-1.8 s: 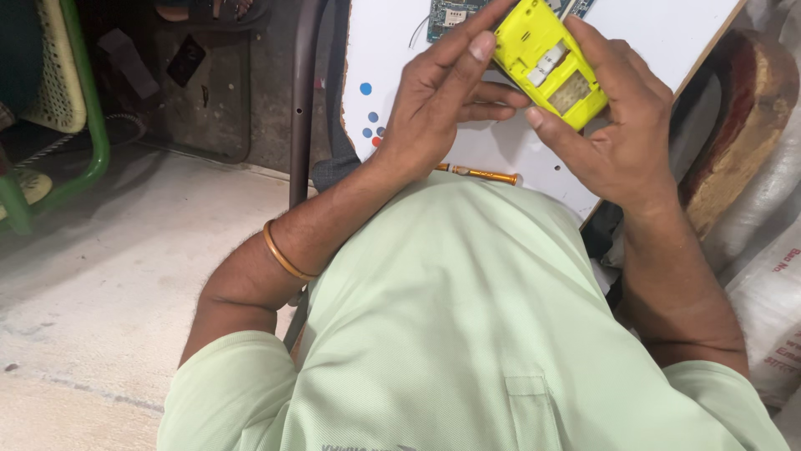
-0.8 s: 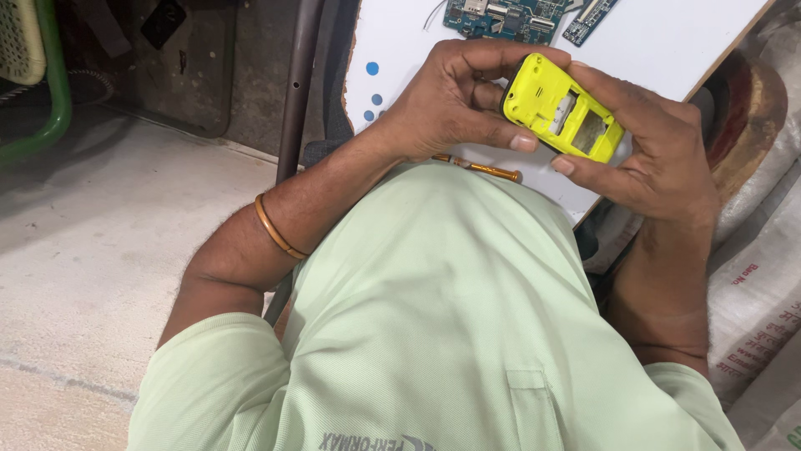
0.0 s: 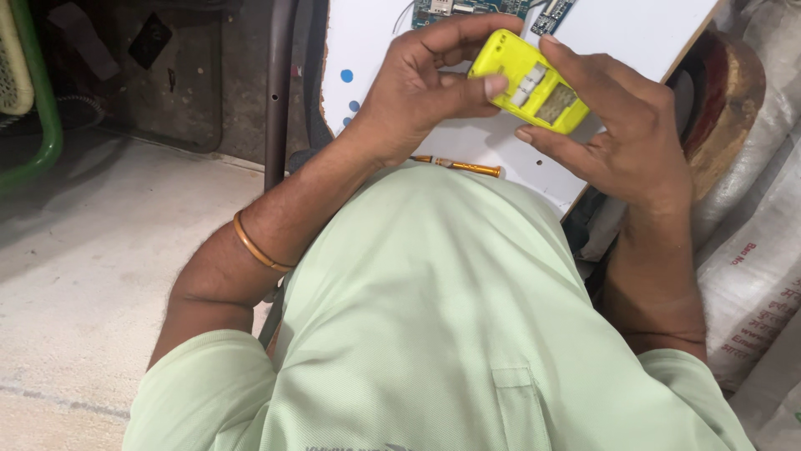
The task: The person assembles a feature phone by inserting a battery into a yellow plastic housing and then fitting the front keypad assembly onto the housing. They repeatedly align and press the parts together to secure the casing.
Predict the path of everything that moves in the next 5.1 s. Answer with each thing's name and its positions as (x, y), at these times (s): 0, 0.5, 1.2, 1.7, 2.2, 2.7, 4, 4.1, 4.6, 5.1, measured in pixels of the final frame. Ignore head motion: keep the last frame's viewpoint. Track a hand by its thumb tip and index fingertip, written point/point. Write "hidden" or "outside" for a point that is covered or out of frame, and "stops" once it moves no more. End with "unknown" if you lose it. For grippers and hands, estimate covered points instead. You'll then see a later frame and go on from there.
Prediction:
yellow plastic phone housing: (529, 83) (539, 77) (534, 112) (531, 100) (527, 123) (505, 132) (548, 120) (549, 121) (564, 132) (562, 115)
black phone front with keypad: (523, 94) (546, 58) (536, 101) (535, 85) (537, 117) hidden (546, 129) (548, 131) (561, 139) (560, 126)
left hand: (500, 90)/(512, 29) (488, 79)/(501, 36) (507, 116)/(517, 88) (500, 98)/(509, 82) (522, 137)/(536, 104) (510, 92)/(525, 115) (534, 146)/(543, 105) (540, 146)/(546, 106) (559, 151)/(546, 127) (526, 147)/(534, 105)
right hand: (517, 137)/(547, 37) (579, 88)/(574, 61) (549, 122)/(553, 87) (569, 118)/(568, 83) (552, 127)/(549, 101) (519, 151)/(540, 107) (572, 131)/(559, 96) (572, 140)/(558, 100) (598, 140)/(564, 119) (618, 127)/(601, 97)

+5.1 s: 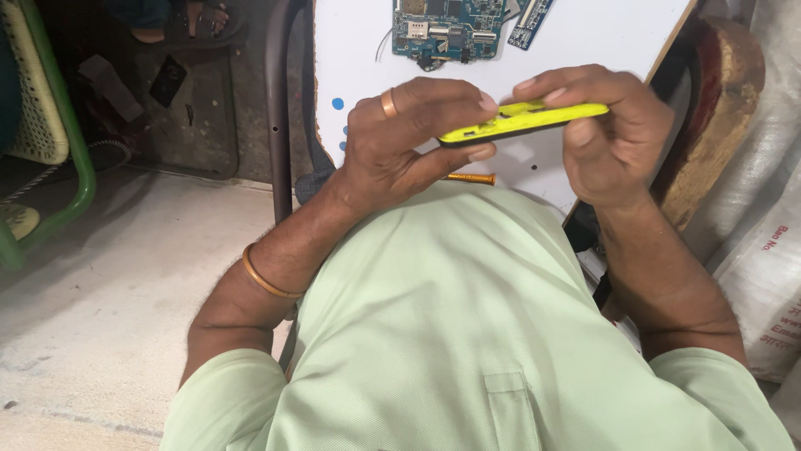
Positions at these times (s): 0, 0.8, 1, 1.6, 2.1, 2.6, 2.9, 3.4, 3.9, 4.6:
yellow plastic phone housing: (523, 120) (496, 94) (498, 103) (503, 111) (510, 112) (562, 130) (503, 104) (500, 115) (525, 111) (520, 95)
black phone front with keypad: (523, 132) (499, 84) (498, 93) (503, 95) (509, 99) (513, 69) (516, 51) (493, 83) (519, 103) (515, 81)
left hand: (494, 155)/(493, 114) (450, 78)/(436, 56) (455, 89)/(451, 70) (477, 122)/(471, 85) (467, 118)/(468, 79) (534, 141)/(547, 86) (485, 105)/(490, 58) (493, 105)/(508, 78) (499, 133)/(500, 102) (490, 116)/(492, 77)
right hand: (577, 129)/(562, 97) (549, 123)/(516, 76) (513, 117)/(514, 83) (535, 109)/(525, 81) (541, 122)/(542, 92) (581, 121)/(569, 116) (530, 105)/(520, 85) (551, 86)/(539, 72) (573, 73)/(559, 35) (574, 92)/(570, 45)

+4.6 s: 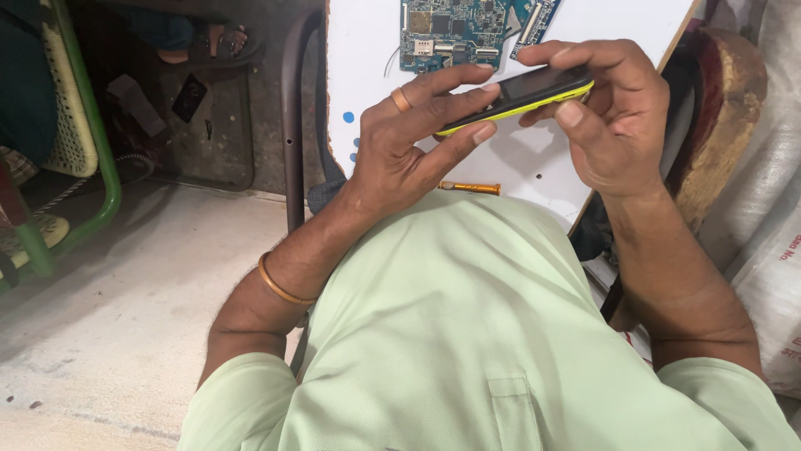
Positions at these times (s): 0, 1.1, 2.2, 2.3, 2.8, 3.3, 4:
yellow plastic phone housing: (519, 110) hidden (511, 25) (517, 31) (512, 32) (507, 33) hidden
black phone front with keypad: (514, 98) (525, 90) (504, 90) (510, 91) (509, 76) (517, 84) (389, 23)
left hand: (491, 130)/(492, 94) (491, 132)/(500, 114) (492, 136)/(476, 54) (493, 138)/(482, 57) (486, 129)/(479, 52) (497, 141)/(505, 88) (375, 48)/(381, 28)
right hand: (570, 107)/(566, 63) (562, 86)/(580, 16) (518, 124)/(550, 38) (519, 124)/(552, 42) (534, 113)/(538, 43) (537, 109)/(537, 66) (513, 131)/(497, 123)

